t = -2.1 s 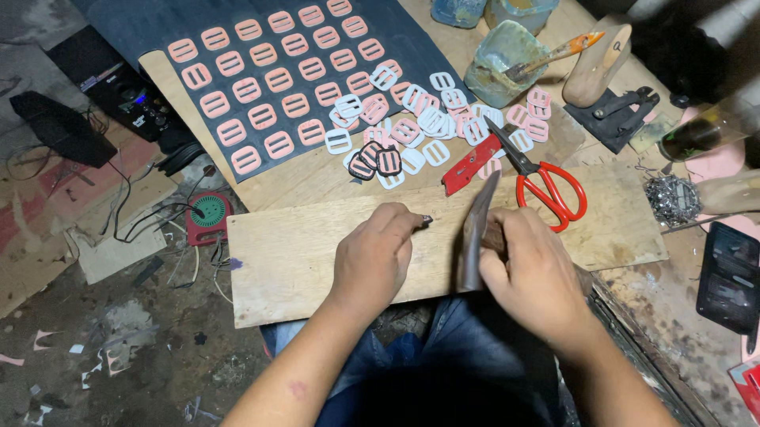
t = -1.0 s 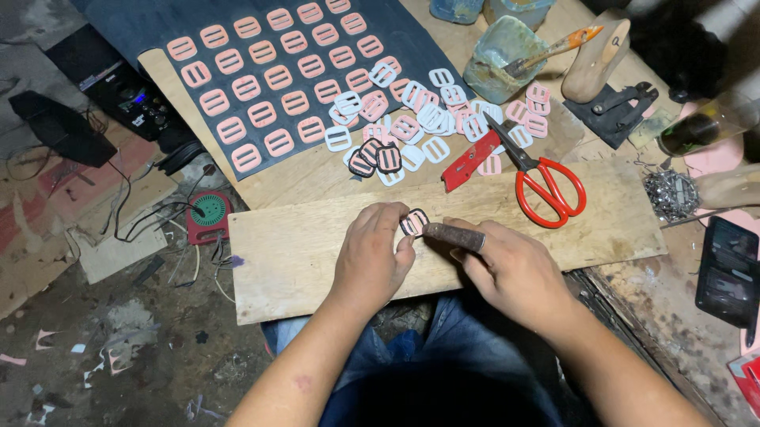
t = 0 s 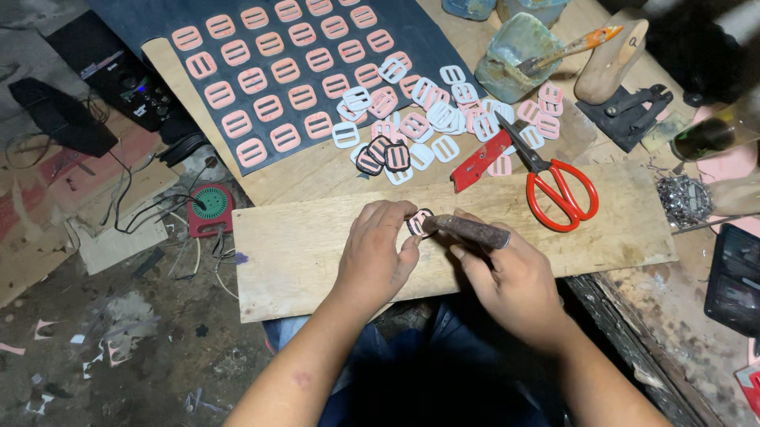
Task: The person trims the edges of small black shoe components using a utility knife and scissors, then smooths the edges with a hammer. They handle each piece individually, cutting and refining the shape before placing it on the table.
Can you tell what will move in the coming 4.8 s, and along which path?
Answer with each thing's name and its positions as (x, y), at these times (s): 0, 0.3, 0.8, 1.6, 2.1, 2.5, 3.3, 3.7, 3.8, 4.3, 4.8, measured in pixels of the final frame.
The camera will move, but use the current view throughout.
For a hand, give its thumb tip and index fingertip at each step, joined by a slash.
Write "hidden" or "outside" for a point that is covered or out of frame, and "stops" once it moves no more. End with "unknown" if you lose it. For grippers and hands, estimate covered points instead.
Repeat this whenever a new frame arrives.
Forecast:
hammer with wooden handle: (470, 235) (460, 236) (477, 242) (482, 240) (482, 240) (482, 240) (472, 224) (479, 215) (468, 221) (470, 237) (461, 232)
black-covered pink buckle: (420, 223) (421, 228) (430, 230) (440, 260) (446, 273) (434, 259) (411, 231) stops
left hand: (412, 241)/(412, 212) (410, 241)/(410, 218) (425, 243)/(402, 207) (435, 247)/(427, 226) (442, 264)/(432, 238) (441, 259)/(443, 241) (409, 238)/(403, 205) (408, 240)/(411, 225) (408, 239)/(411, 225) (411, 248)/(406, 233) (409, 241)/(405, 224)
right hand: (457, 254)/(455, 223) (468, 246)/(460, 208) (454, 251)/(456, 237) (456, 261)/(458, 241) (454, 268)/(463, 260) (457, 257)/(460, 244) (462, 243)/(454, 221) (480, 230)/(464, 213) (472, 241)/(456, 223) (467, 254)/(464, 241) (468, 254)/(472, 224)

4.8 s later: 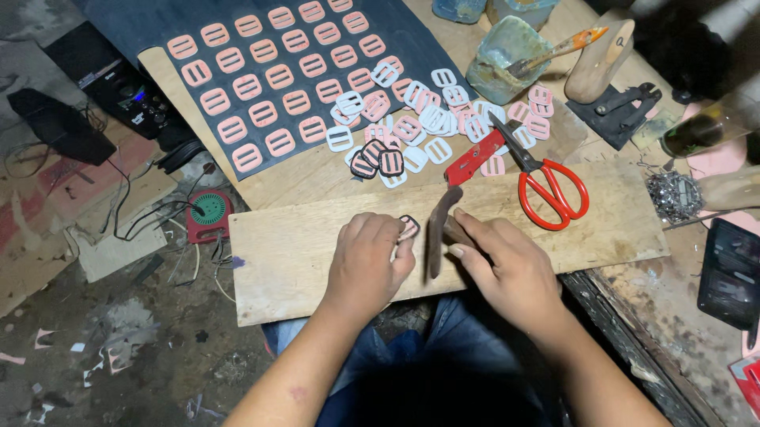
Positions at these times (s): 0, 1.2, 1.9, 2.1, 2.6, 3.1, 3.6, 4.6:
hammer with wooden handle: (450, 231) (479, 225) stops
red-handled scissors: (534, 172) (534, 172) (534, 172) (534, 172) (534, 172) (534, 172) (531, 167) (453, 259)
black-covered pink buckle: (406, 228) (427, 209) outside hidden hidden hidden hidden hidden
black-covered pink buckle: (391, 163) (391, 163) (391, 163) (391, 163) (392, 160) (399, 188) (392, 191) (392, 184)
left hand: (403, 241)/(398, 226) (410, 211)/(416, 208) (411, 197)/(399, 202) (410, 194)/(396, 203) (392, 187)/(389, 185) (390, 196)/(391, 170) (392, 195)/(392, 172) (378, 180)/(380, 168)
right hand: (461, 253)/(464, 224) (452, 232)/(457, 197) outside outside (395, 163)/(397, 138) (451, 200)/(451, 183) (536, 189)/(550, 168) (470, 273)/(439, 274)

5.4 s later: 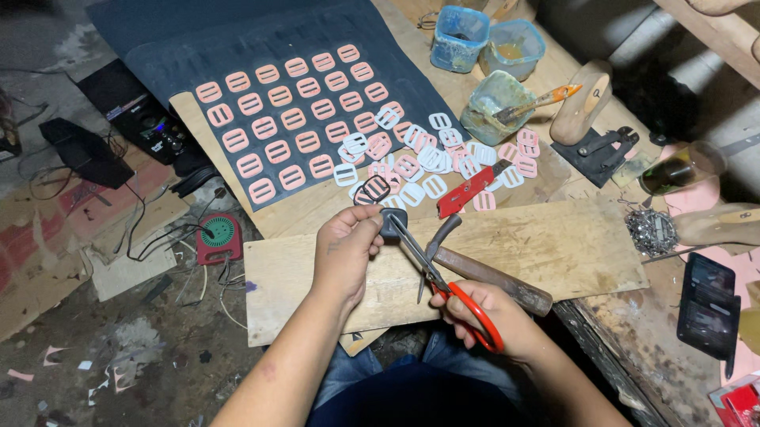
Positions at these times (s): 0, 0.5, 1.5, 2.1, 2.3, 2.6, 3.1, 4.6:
left hand: (380, 219)/(383, 213) (379, 219)/(383, 214) (373, 209)/(379, 212) (380, 209)/(389, 213) (380, 208)/(391, 215) stops
right hand: (450, 301)/(435, 304) (444, 302)/(436, 305) (453, 303)/(429, 307) (482, 283)/(432, 314) (482, 284)/(430, 316) (479, 284)/(429, 312) (441, 302)/(429, 305) (439, 302)/(429, 303)

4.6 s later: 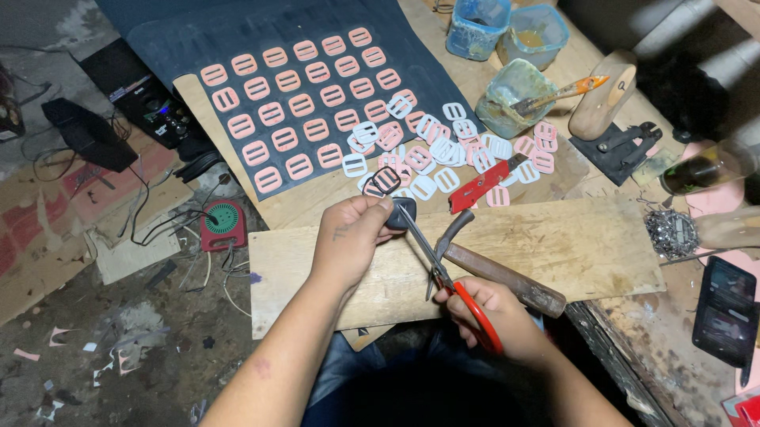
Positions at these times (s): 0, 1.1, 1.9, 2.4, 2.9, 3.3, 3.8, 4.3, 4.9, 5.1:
red-handled scissors: (449, 282) (447, 285) (449, 281) (448, 281) (498, 258) (536, 222) stops
black-covered pink buckle: (401, 213) (396, 207) (395, 215) (398, 219) (386, 216) (398, 231) (442, 259) (440, 263) (452, 253) (443, 265)
left hand: (386, 201)/(401, 211) (383, 203)/(387, 202) (380, 198)/(395, 211) (384, 202)/(399, 218) (377, 211)/(384, 206) (401, 238)/(399, 219) (441, 273)/(451, 250) (441, 273)/(443, 248) (443, 271)/(446, 268) (436, 273)/(435, 274)
right hand: (449, 301)/(439, 302) (451, 300)/(434, 300) (449, 299)/(443, 303) (449, 303)/(447, 306) (497, 286)/(515, 275) (542, 238)/(560, 226) (454, 261)/(448, 246) (456, 276)/(443, 260) (458, 265)/(447, 265) (463, 264)/(460, 252)

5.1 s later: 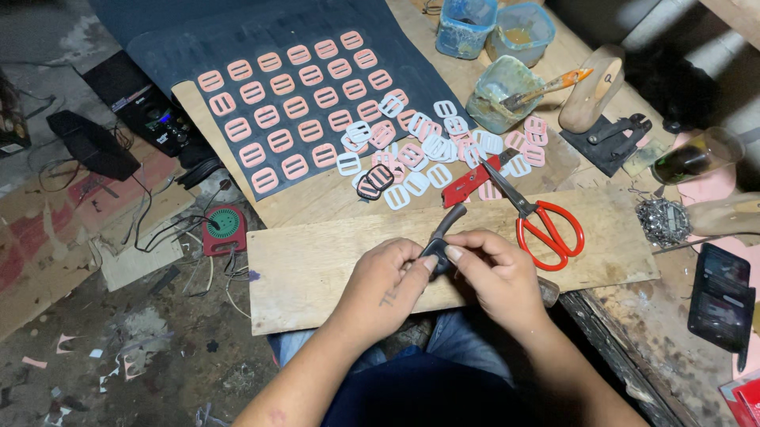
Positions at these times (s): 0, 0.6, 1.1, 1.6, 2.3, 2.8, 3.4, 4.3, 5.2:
hammer with wooden handle: (543, 288) (543, 288) (543, 288) (543, 288) (459, 253) (439, 228) (419, 242) (409, 242) (440, 291)
black-covered pink buckle: (436, 255) (426, 249) (422, 247) (424, 250) (392, 240) (390, 238) (387, 239) (387, 239) (397, 238)
left hand: (428, 262)/(427, 264) (425, 257)/(426, 239) (422, 250)/(421, 231) (422, 256)/(422, 231) (383, 258)/(388, 242) (389, 256)/(396, 238) (387, 254)/(377, 226) (383, 257)/(374, 218) (397, 243)/(398, 224)
right hand: (455, 254)/(452, 243) (446, 262)/(447, 245) (445, 258)/(442, 248) (442, 258)/(434, 247) (463, 276)/(475, 243) (452, 252)/(455, 247) (437, 268)/(428, 243) (427, 265)/(425, 258) (437, 293)/(430, 257)

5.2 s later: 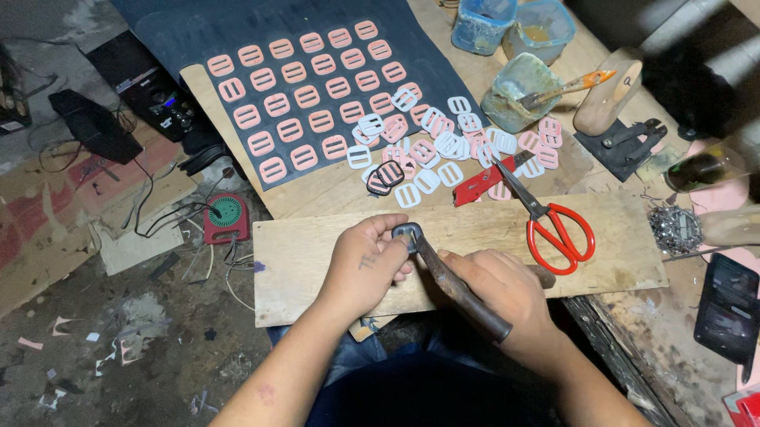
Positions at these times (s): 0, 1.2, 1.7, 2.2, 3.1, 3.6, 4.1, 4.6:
hammer with wooden handle: (463, 294) (469, 288) (471, 285) (454, 301) (456, 294) (479, 239) (439, 255) (434, 243)
black-covered pink buckle: (407, 236) (431, 249) (412, 248) (414, 249) (426, 247) (409, 240) stops
left hand: (408, 240)/(409, 222) (409, 255)/(429, 236) (410, 250)/(416, 236) (414, 254)/(420, 242) (410, 249)/(420, 233) (397, 261)/(405, 248) (398, 260)/(398, 251) (397, 259)/(398, 251)
right hand: (449, 294)/(444, 257) (451, 295)/(441, 259) (454, 294)/(447, 263) (447, 295)/(435, 260) (445, 295)/(435, 264) (465, 261)/(471, 238) (439, 266)/(424, 240) (430, 260)/(422, 233)

